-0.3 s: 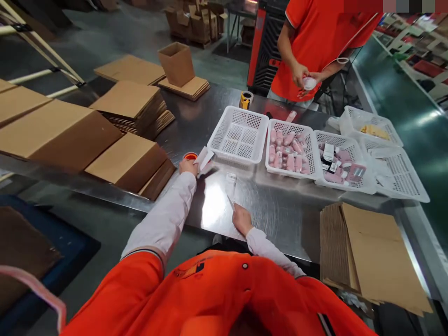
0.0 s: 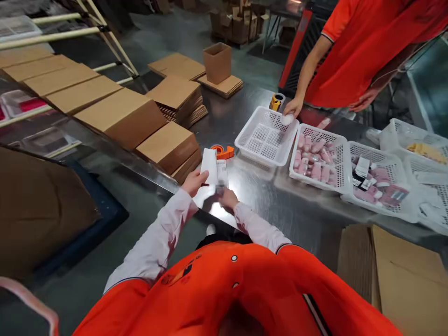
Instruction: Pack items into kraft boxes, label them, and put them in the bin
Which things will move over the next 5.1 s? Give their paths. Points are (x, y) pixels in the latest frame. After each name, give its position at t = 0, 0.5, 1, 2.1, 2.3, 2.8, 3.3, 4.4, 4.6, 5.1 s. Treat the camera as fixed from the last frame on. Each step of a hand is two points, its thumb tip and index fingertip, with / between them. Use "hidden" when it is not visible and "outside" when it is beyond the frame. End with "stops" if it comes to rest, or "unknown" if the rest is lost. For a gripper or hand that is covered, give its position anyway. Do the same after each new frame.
small kraft box: (167, 147) (167, 147) (167, 147) (167, 147) (167, 147) (167, 147) (167, 147) (199, 185) (190, 182) (189, 183)
short strip of shipping labels: (209, 170) (204, 190) (211, 187) (199, 185) (198, 187) (192, 182) (172, 206) (200, 211) (199, 194) (191, 174)
long strip of shipping labels: (222, 174) (210, 168) stops
white shipping label: hidden hidden hidden hidden hidden (171, 161) (189, 149) (204, 184) (198, 175) (196, 176)
left hand: (213, 172)/(211, 175) (177, 183)/(187, 190) (182, 183)/(179, 187) (170, 198)/(174, 192) (166, 194)/(172, 191) (159, 164)/(161, 175) (139, 193)/(141, 196) (187, 197)/(189, 196) (164, 189)/(169, 188) (139, 170)/(144, 160)
right hand: (220, 193)/(221, 190) (186, 184)/(195, 183) (187, 183)/(198, 186) (167, 196)/(184, 191) (160, 188)/(172, 183) (173, 152)/(179, 154) (178, 147)/(190, 135) (210, 168)/(220, 166) (180, 169)/(181, 175) (171, 175)/(183, 182)

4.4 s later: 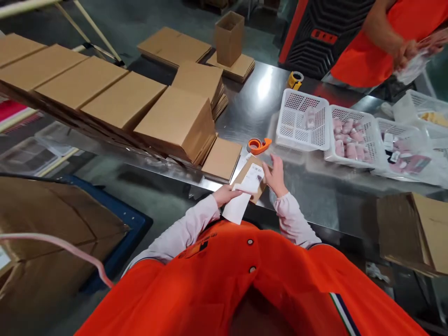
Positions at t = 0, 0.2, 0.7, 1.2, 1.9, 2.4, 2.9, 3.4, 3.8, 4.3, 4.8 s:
small kraft box: (252, 179) (258, 179) (253, 180) (253, 180) (253, 180) (253, 180) (253, 180) (253, 180) (259, 180) (228, 149) (225, 152)
short strip of shipping labels: (238, 203) (237, 189) (221, 173) (219, 183) (219, 195) (220, 182) (218, 187) (224, 193) (243, 182) (207, 165) (183, 174)
white shipping label: (253, 177) (259, 171) (257, 172) (255, 174) (255, 174) (255, 174) (255, 174) (255, 174) (259, 177) (243, 163) (223, 146)
left hand: (247, 193)/(243, 192) (236, 190)/(232, 188) (195, 175)/(192, 164) (201, 173)/(203, 168) (223, 175)/(219, 177) (226, 177)/(224, 174) (217, 198)/(216, 197) (221, 199)/(222, 198) (243, 188)/(244, 187) (209, 178)/(208, 178) (186, 169)/(187, 169)
right hand: (261, 161)/(264, 157) (245, 168)/(236, 173) (235, 175)/(242, 180) (242, 194)/(239, 195) (221, 170)/(223, 171) (226, 148)/(227, 150) (224, 152)/(226, 141) unknown

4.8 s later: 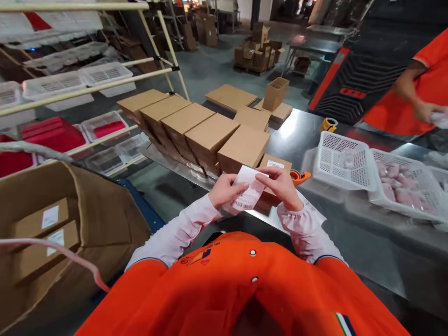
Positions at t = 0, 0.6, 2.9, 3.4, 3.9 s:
short strip of shipping labels: (246, 189) (238, 182) hidden hidden hidden
long strip of shipping labels: hidden hidden (293, 198) (289, 202) (217, 249)
left hand: (253, 185)/(246, 186) (232, 165)/(238, 177) (292, 201)/(287, 193) (274, 249)/(269, 245) (200, 225)/(199, 225)
right hand: (251, 177)/(252, 175) (257, 133)/(260, 135) (342, 250)/(343, 246) (295, 211)/(296, 211) (215, 256)/(219, 254)

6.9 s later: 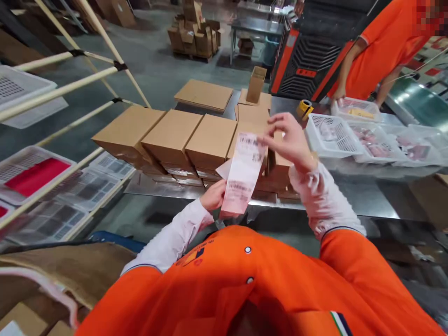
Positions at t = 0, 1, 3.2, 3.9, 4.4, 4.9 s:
long strip of shipping labels: (240, 179) (197, 176) (154, 173) (174, 174) (168, 167) (127, 166)
white shipping label: (249, 154) (247, 143) stops
right hand: (255, 137)/(263, 138) (228, 183)/(219, 160) (192, 174)/(189, 155) (172, 151)/(173, 151) unknown

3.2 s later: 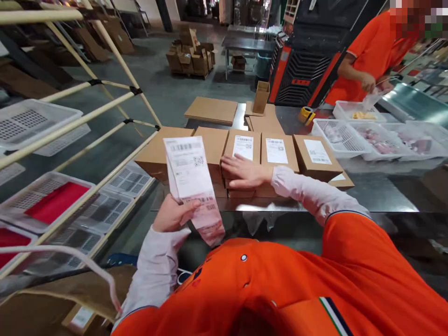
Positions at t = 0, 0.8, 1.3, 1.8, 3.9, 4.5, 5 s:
long strip of shipping labels: (195, 187) (211, 186) (201, 180) (170, 182) (169, 196) (190, 176) (210, 158)
left hand: (204, 202)/(201, 189) (210, 168)/(202, 179) (204, 195)/(211, 186) (177, 193)/(184, 185) (165, 221)/(171, 210) unknown
right hand: (226, 184)/(218, 167) (209, 165)/(208, 165) unknown

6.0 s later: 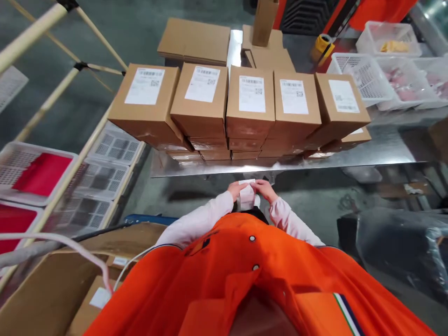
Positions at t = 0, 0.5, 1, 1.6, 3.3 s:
long strip of shipping labels: (246, 194) (242, 184) hidden hidden hidden
left hand: (252, 183)/(248, 184) (243, 176)/(241, 179) (186, 164)/(186, 166) (165, 132)/(124, 103) (42, 75)/(67, 91)
right hand: (247, 182)/(253, 186) (242, 172)/(244, 178) (262, 171)/(267, 172) (286, 131)/(299, 113) (360, 107)/(363, 105)

